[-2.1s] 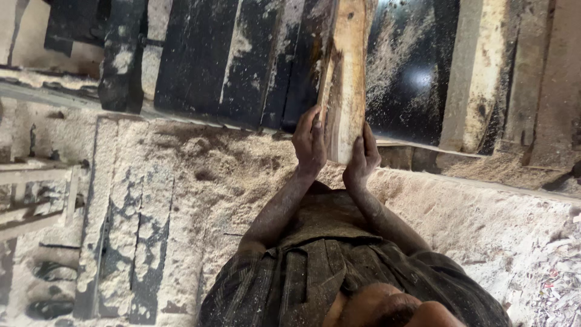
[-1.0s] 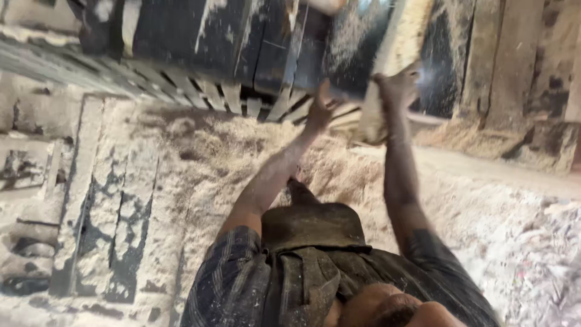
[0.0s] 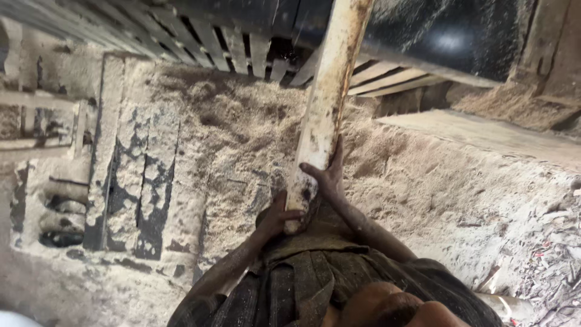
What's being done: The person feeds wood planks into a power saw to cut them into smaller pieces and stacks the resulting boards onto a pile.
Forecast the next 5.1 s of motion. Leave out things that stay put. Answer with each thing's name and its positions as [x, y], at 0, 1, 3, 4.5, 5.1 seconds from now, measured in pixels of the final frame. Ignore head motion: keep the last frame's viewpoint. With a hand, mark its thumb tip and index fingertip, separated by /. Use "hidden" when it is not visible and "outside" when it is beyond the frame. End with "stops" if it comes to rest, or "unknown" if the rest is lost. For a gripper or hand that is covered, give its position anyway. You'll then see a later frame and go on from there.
orange-streaked plank with bark edge: outside outside [387, 67] [325, 134] [323, 110]
pale speckled plank with dark knot: [327, 114] [318, 67] hidden [477, 75] [477, 75]
left hand: [303, 214]/[295, 190] [297, 152]/[294, 137] [347, 93]/[331, 68] [304, 237]/[299, 200] [303, 203]/[299, 170]
right hand: [299, 164]/[345, 132] [297, 104]/[338, 73] [382, 36]/[431, 15] [301, 192]/[338, 154] [306, 156]/[336, 122]

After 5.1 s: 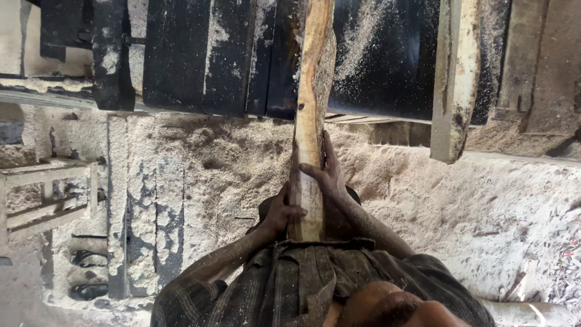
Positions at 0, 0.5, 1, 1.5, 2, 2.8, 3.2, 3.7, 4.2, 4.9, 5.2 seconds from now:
orange-streaked plank with bark edge: [311, 120] [321, 103] [329, 79] [328, 32] outside outside outside hidden hidden hidden [425, 47]
pale speckled plank with dark knot: [457, 80] [457, 80] [457, 80] [457, 80] [457, 80] [457, 80] [418, 59] [343, 133] [318, 134] [310, 126] [309, 93]
left hand: [302, 213]/[298, 181] [299, 180]/[296, 156] [316, 191]/[291, 146] [308, 172]/[290, 137] [316, 154]/[286, 107] [296, 86]/[282, 38] [309, 36]/[291, 18] [325, 203]/[321, 185] [315, 190]/[309, 170] [302, 191]/[293, 167] [313, 193]/[282, 147]
right hand: [300, 166]/[329, 131] [304, 131]/[329, 100] [305, 163]/[326, 132] [302, 175]/[327, 143] [305, 144]/[328, 111] [354, 60]/[387, 16] [396, 57]/[422, 45] [315, 178]/[351, 144] [301, 160]/[336, 119] [285, 167]/[324, 129] [284, 143]/[321, 104]

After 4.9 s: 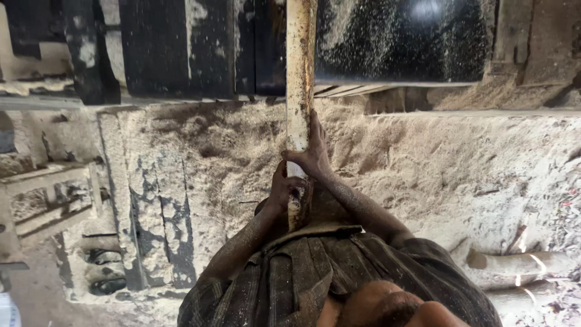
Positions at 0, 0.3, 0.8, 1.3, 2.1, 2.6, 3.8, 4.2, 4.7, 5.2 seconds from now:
orange-streaked plank with bark edge: hidden outside outside outside outside [429, 1] [309, 178] [305, 206] [299, 219] [284, 231]
pale speckled plank with dark knot: [300, 109] [296, 72] [290, 69] [293, 65] outside outside hidden hidden hidden hidden
left hand: [301, 177]/[289, 154] [312, 179]/[275, 134] [307, 145]/[271, 102] [292, 155]/[275, 129] [305, 32]/outside [317, 103]/[292, 78] [317, 251]/[302, 210] [310, 266]/[300, 221] [300, 253]/[296, 210] [290, 202]/[287, 163]
right hand: [280, 155]/[317, 110] [276, 130]/[310, 83] [275, 98]/[307, 55] [289, 144]/[311, 119] outside [360, 27]/[403, 3] [299, 209]/[330, 160] [292, 226]/[322, 175] [284, 215]/[312, 166] [270, 159]/[303, 108]

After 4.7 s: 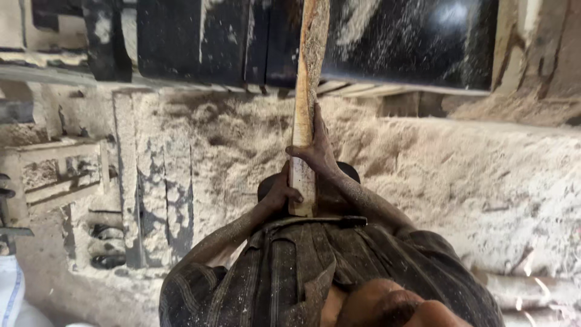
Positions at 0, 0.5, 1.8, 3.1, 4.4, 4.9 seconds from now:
orange-streaked plank with bark edge: [307, 107] [301, 65] [314, 41] hidden hidden hidden
pale speckled plank with dark knot: hidden hidden hidden [405, 38] [320, 87] [318, 85]
left hand: [299, 199]/[298, 160] [294, 143]/[295, 107] [318, 120]/[292, 82] [338, 109]/[319, 91] [318, 183]/[313, 162] [312, 193]/[302, 163]
right hand: [287, 150]/[321, 106] [279, 90]/[318, 40] [317, 109]/[330, 80] [393, 64]/[421, 37] [306, 147]/[334, 109] [300, 156]/[329, 114]

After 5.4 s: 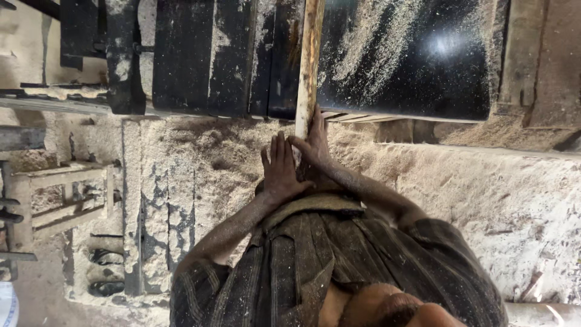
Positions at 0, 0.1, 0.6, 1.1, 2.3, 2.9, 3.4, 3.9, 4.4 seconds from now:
pale speckled plank with dark knot: [309, 77] [310, 72] [309, 47] [315, 47] [295, 8] [295, 8] hidden hidden hidden
thick pinkish-white wood slab: hidden hidden hidden hidden hidden outside [426, 113] [308, 209] [280, 193]
left hand: [314, 183]/[285, 137] [311, 167]/[286, 121] [317, 89]/[293, 36] [309, 105]/[295, 75] [285, 95]/[249, 65] [299, 83]/[263, 58] [330, 102]/[306, 82] [306, 228]/[310, 211] [286, 202]/[291, 191]
right hand: [289, 138]/[320, 104] [290, 125]/[321, 91] [301, 39]/[325, 9] [306, 97]/[314, 87] unknown

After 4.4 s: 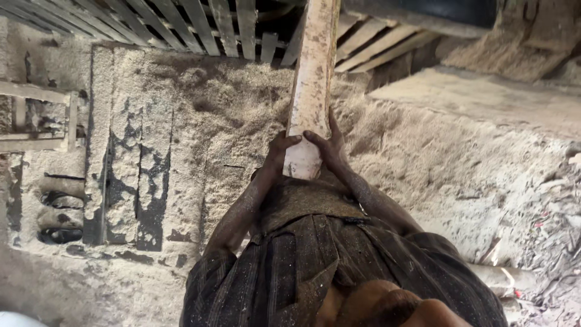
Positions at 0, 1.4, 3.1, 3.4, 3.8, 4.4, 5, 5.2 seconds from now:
thick pinkish-white wood slab: [313, 89] [307, 36] outside outside outside hidden hidden hidden
wide tan wooden board: hidden hidden [559, 89] [526, 62] [493, 31] [516, 16] [490, 15] [494, 13]
left hand: [297, 140]/[301, 133] [295, 119]/[280, 89] [257, 45]/[226, 11] [269, 37]/[235, 3] [477, 10]/outside [504, 1]/outside outside outside
right hand: [305, 135]/[330, 108] [306, 102]/[329, 82] outside [551, 52]/[557, 75] [508, 29]/[532, 23] [527, 22]/[522, 18] [528, 9]/[542, 1] [538, 2]/outside

